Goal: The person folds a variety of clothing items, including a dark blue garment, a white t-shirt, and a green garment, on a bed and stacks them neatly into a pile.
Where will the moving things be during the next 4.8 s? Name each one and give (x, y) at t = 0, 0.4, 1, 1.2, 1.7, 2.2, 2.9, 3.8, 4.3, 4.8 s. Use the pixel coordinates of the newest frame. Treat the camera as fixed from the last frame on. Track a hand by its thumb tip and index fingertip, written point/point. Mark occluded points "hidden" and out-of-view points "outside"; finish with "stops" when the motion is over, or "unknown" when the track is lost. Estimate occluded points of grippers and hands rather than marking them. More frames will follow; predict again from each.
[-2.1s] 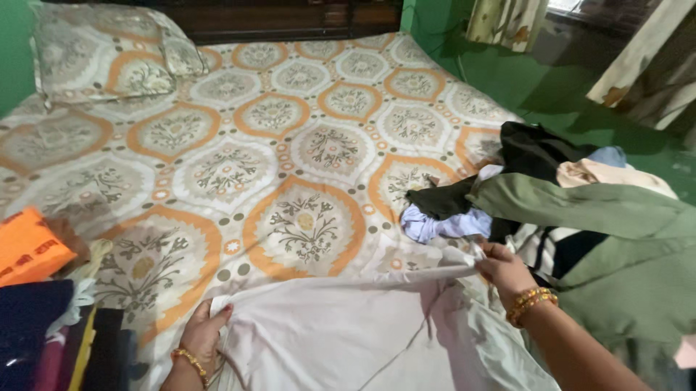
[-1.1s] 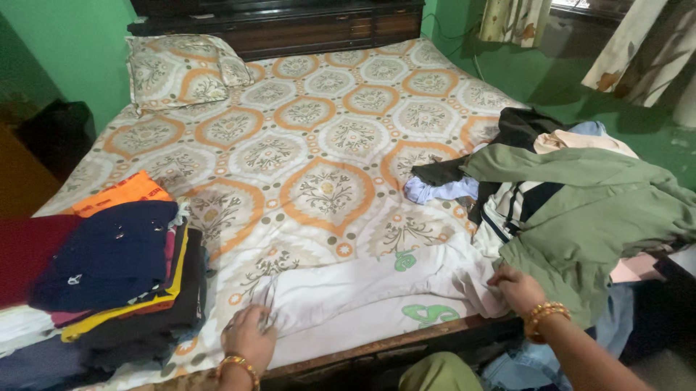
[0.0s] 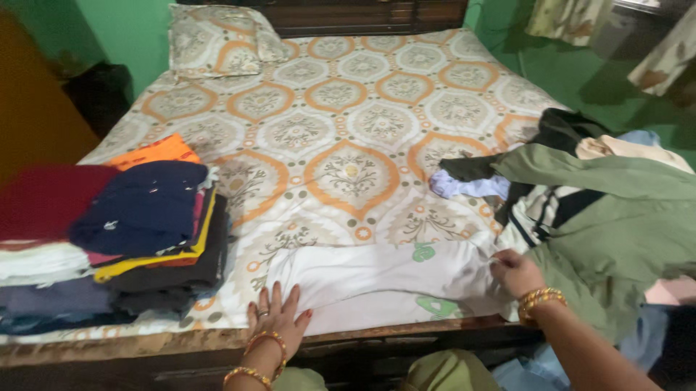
white t-shirt with green and pink print: (386, 285) (387, 286) (393, 285) (393, 285) (384, 293) (380, 290) (411, 287) (426, 285) (425, 283) (432, 282)
left hand: (309, 312)/(294, 286) (306, 314)/(293, 287) (306, 313)/(292, 286) (306, 315)/(291, 285) (253, 322)/(239, 296) (252, 336)/(238, 297) (259, 331)/(239, 294) (266, 328)/(243, 293) stops
right hand: (493, 267)/(493, 261) (441, 273)/(441, 256) (343, 329)/(343, 294) (343, 328)/(343, 294) (318, 302)/(325, 290) (255, 299)/(281, 276) (322, 261)/(325, 241) (348, 277)/(361, 265) (368, 273)/(372, 259) (388, 270)/(391, 261)

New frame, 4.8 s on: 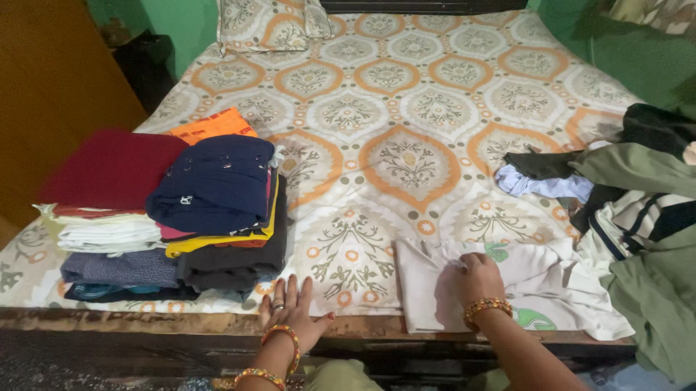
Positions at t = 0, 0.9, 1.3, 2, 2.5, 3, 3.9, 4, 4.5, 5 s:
white t-shirt with green and pink print: (511, 287) (509, 284) (511, 283) (503, 288) (466, 289) (440, 286) (455, 291) stops
right hand: (460, 269)/(462, 259) (448, 238)/(456, 224) (426, 259)/(444, 239) (385, 291)/(399, 243) (382, 264)/(373, 245) (411, 268)/(400, 241) (400, 276)/(415, 249) (398, 280)/(414, 254) (388, 280)/(398, 254) (370, 305)/(377, 276)

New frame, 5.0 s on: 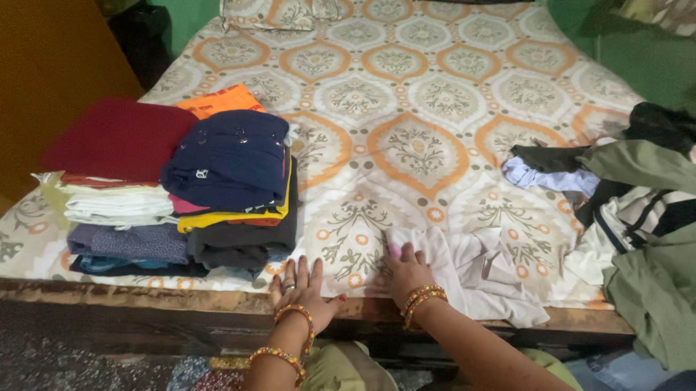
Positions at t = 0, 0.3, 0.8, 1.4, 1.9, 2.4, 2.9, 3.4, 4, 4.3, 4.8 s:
white t-shirt with green and pink print: (462, 274) (456, 270) (445, 261) (442, 277) (450, 276) (448, 277) (453, 272) (445, 267) (439, 270) (439, 286) (407, 234)
left hand: (343, 299)/(316, 259) (343, 301)/(315, 258) (344, 298)/(316, 257) (342, 299)/(315, 259) (344, 298)/(317, 258) (343, 298)/(316, 259) (343, 300)/(316, 261) (349, 313)/(318, 276) (411, 272)/(429, 283) (436, 281)/(447, 283) (399, 240)/(412, 231)
right hand: (379, 286)/(386, 258) (389, 256)/(384, 238) (462, 251)/(444, 227) (437, 242)/(443, 218) (415, 255)/(421, 226) (414, 265)/(423, 233) (419, 315)/(432, 270) (444, 324)/(427, 285) (450, 307)/(443, 287) (452, 312)/(437, 298) (443, 223)/(430, 223)

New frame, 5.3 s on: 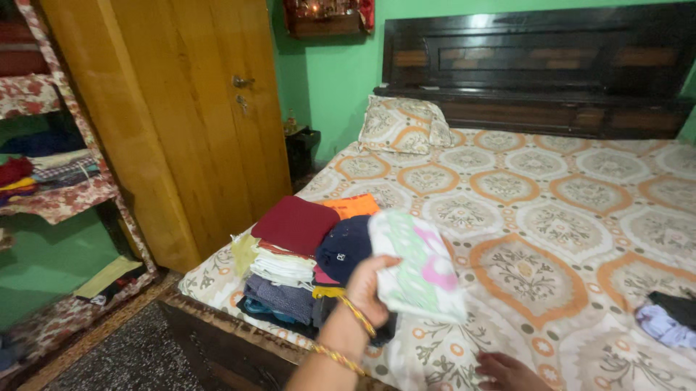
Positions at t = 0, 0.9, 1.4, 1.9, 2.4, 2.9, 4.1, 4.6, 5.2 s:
white t-shirt with green and pink print: (419, 266) (359, 236) (354, 233) (361, 234) stops
left hand: (398, 259)/(412, 250) (337, 219)/(321, 212) (383, 242)/(371, 220) (459, 354)/(458, 329) outside/(467, 380) outside/(469, 387) outside outside outside
right hand: (477, 352)/(470, 349) outside/(459, 371) outside/(460, 368) outside/(469, 380) outside outside outside outside outside

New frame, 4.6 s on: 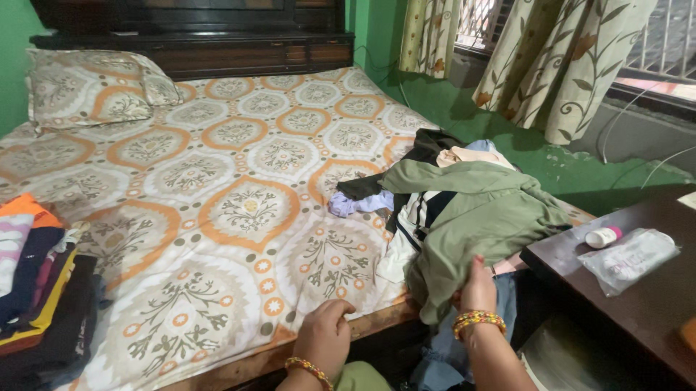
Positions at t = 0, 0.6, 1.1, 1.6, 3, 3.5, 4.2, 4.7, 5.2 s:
olive green long-sleeved top: (478, 223) (450, 246) (334, 305) (291, 330) (352, 281) stops
black and white striped garment: (415, 220) (415, 220) (415, 220) (415, 220) (395, 233) (430, 189) (513, 186) stops
pale mint shirt with dark lettering: hidden (473, 186) (473, 186) (473, 186) (473, 186) (473, 186) (439, 195) (430, 202) (434, 190)
left hand: (341, 318)/(349, 309) (360, 337)/(337, 295) (203, 315)/(202, 305) (196, 334)/(133, 344) unknown
right hand: (470, 262)/(465, 265) (324, 312)/(322, 303) (274, 341)/(269, 329) (342, 313)/(338, 305) (396, 248)/(413, 214) (444, 194)/(468, 178) (413, 237)/(414, 215) (395, 260)/(396, 248) (417, 258)/(424, 244)

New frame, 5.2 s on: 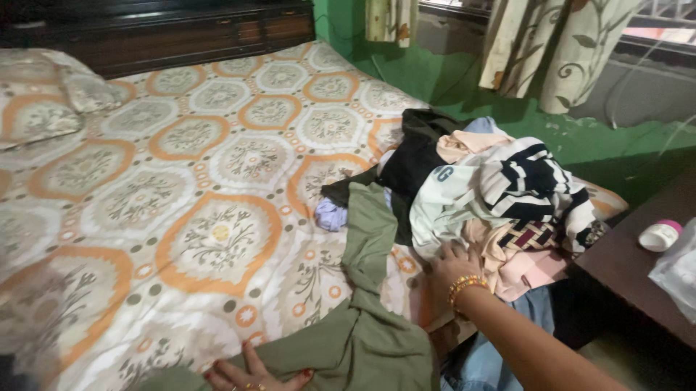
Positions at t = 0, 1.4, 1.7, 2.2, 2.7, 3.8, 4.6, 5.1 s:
olive green long-sleeved top: (348, 348) outside outside outside outside outside outside (324, 354)
pale mint shirt with dark lettering: (444, 204) outside stops
left hand: (308, 369)/(243, 337) outside/(324, 389) outside outside outside outside outside (330, 257)/(322, 252)
right hand: (428, 283)/(433, 263) (326, 362)/(315, 344) (291, 381)/(294, 344) (343, 293)/(333, 273) (660, 101)/(679, 63) (505, 151)/(499, 148) (360, 367)/(347, 366) (438, 321)/(427, 326)

